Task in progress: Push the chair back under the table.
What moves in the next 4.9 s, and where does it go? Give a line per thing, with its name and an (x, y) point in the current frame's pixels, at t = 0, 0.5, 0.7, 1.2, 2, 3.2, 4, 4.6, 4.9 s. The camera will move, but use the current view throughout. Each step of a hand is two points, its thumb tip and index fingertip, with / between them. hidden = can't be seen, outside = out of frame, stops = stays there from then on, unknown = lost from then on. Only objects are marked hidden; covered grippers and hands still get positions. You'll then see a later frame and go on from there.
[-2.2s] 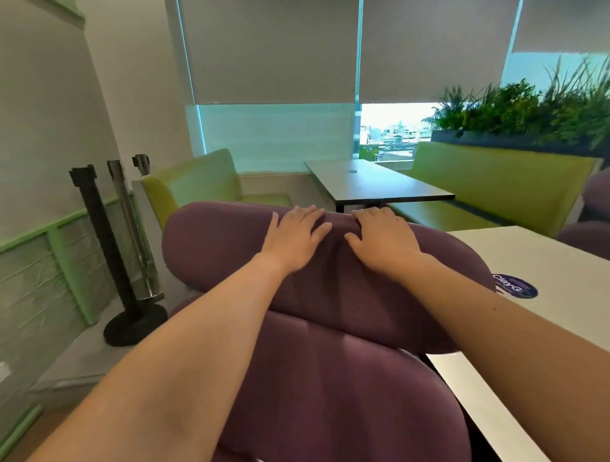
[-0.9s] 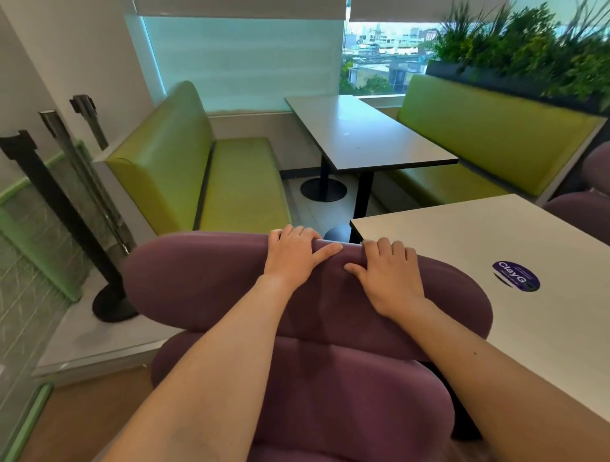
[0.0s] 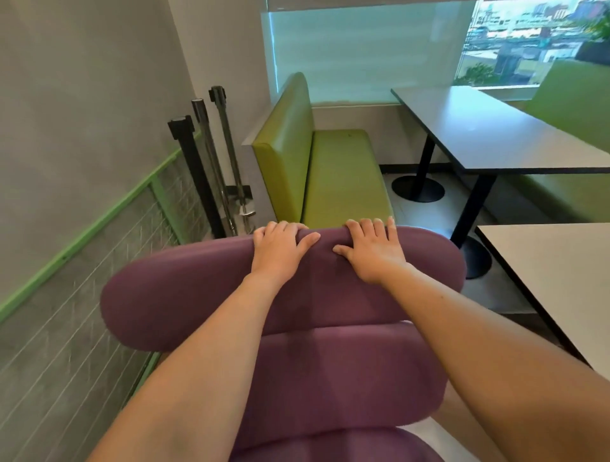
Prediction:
purple padded chair: (305, 362) (301, 375) (289, 369) (241, 374) outside outside hidden outside outside
left hand: (315, 231)/(304, 229) (230, 248)/(224, 233) (214, 244)/(210, 238) (197, 244)/(195, 255) outside/(4, 338) outside unknown
right hand: (337, 242)/(349, 219) (321, 251)/(329, 220) (266, 244)/(280, 223) (232, 240)/(247, 232) (59, 312)/(82, 289) outside unknown

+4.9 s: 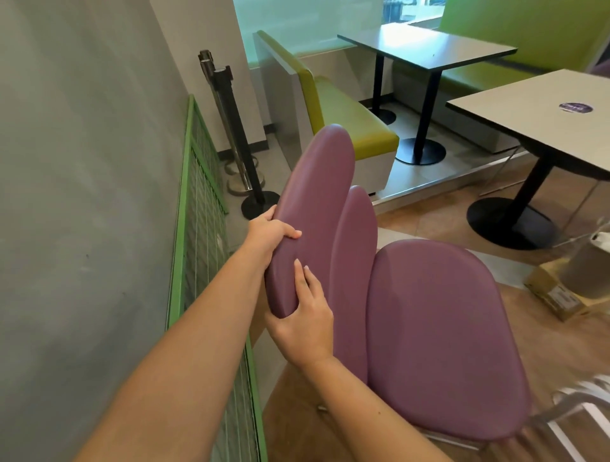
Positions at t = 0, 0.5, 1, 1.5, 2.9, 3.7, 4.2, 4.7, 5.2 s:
purple padded chair: (353, 276) (362, 314) (370, 298) (381, 251) (444, 264) (422, 234) (469, 209) (467, 201) (417, 178)
left hand: (301, 236)/(277, 206) (314, 280)/(275, 247) (320, 273)/(280, 247) (347, 227)/(314, 206) (451, 198)/(443, 215) (412, 166)/(398, 183) (469, 154)/(447, 174) (411, 146)/(404, 166) (386, 130)/(378, 148)
right hand: (262, 308)/(299, 258) (303, 386)/(321, 308) (323, 381)/(332, 303) (370, 288)/(373, 248) (514, 243)/(501, 244) (430, 199)/(469, 205) (503, 175)/(531, 178) (470, 168)/(488, 168) (407, 141)/(430, 155)

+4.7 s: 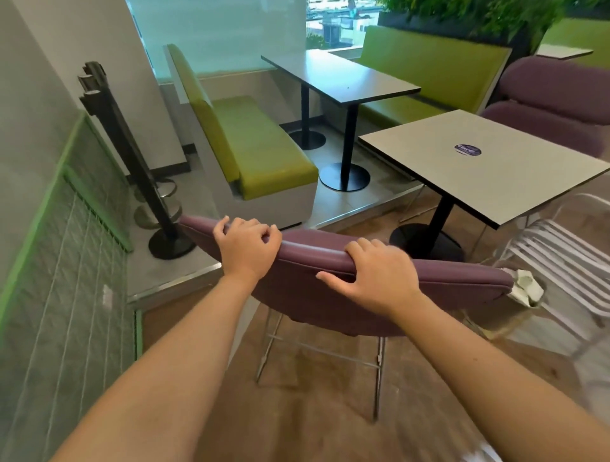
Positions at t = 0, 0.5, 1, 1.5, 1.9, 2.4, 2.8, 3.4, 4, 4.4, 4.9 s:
purple padded chair: (329, 300) (282, 260) (258, 221) (259, 184) (249, 179) (247, 177) (238, 174) (229, 178) (239, 175) (273, 161) (316, 145)
left hand: (270, 225)/(267, 245) (251, 195)/(247, 214) (254, 164)/(247, 175) (254, 133)/(253, 149) (261, 134)/(258, 151) (259, 142)/(254, 158) (250, 135)/(253, 148) (241, 139)/(239, 153) (255, 143)/(260, 153) (290, 130)/(292, 142) (334, 118)/(336, 128)
right hand: (321, 270)/(351, 259) (262, 220)/(296, 232) (241, 173)/(272, 188) (243, 147)/(266, 161) (247, 141)/(266, 159) (284, 158)/(286, 178) (263, 155)/(263, 172) (257, 158)/(257, 176) (247, 154)/(270, 163) (285, 142)/(304, 151) (337, 126)/(350, 139)

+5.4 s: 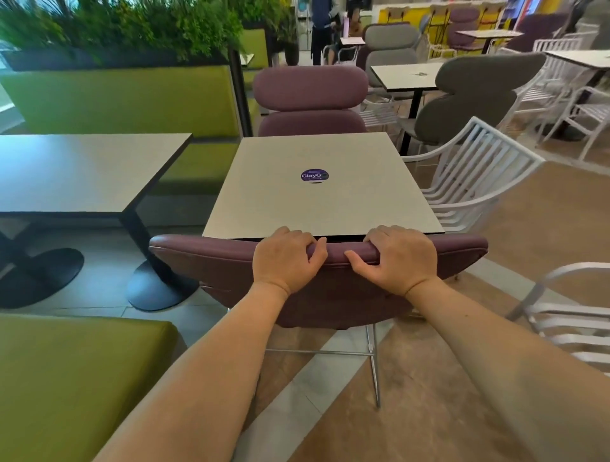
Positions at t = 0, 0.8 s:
purple padded chair: (322, 297) (341, 271)
left hand: (322, 237)/(308, 250) (323, 214)/(311, 225)
right hand: (350, 248)/(373, 247) (353, 227)/(375, 229)

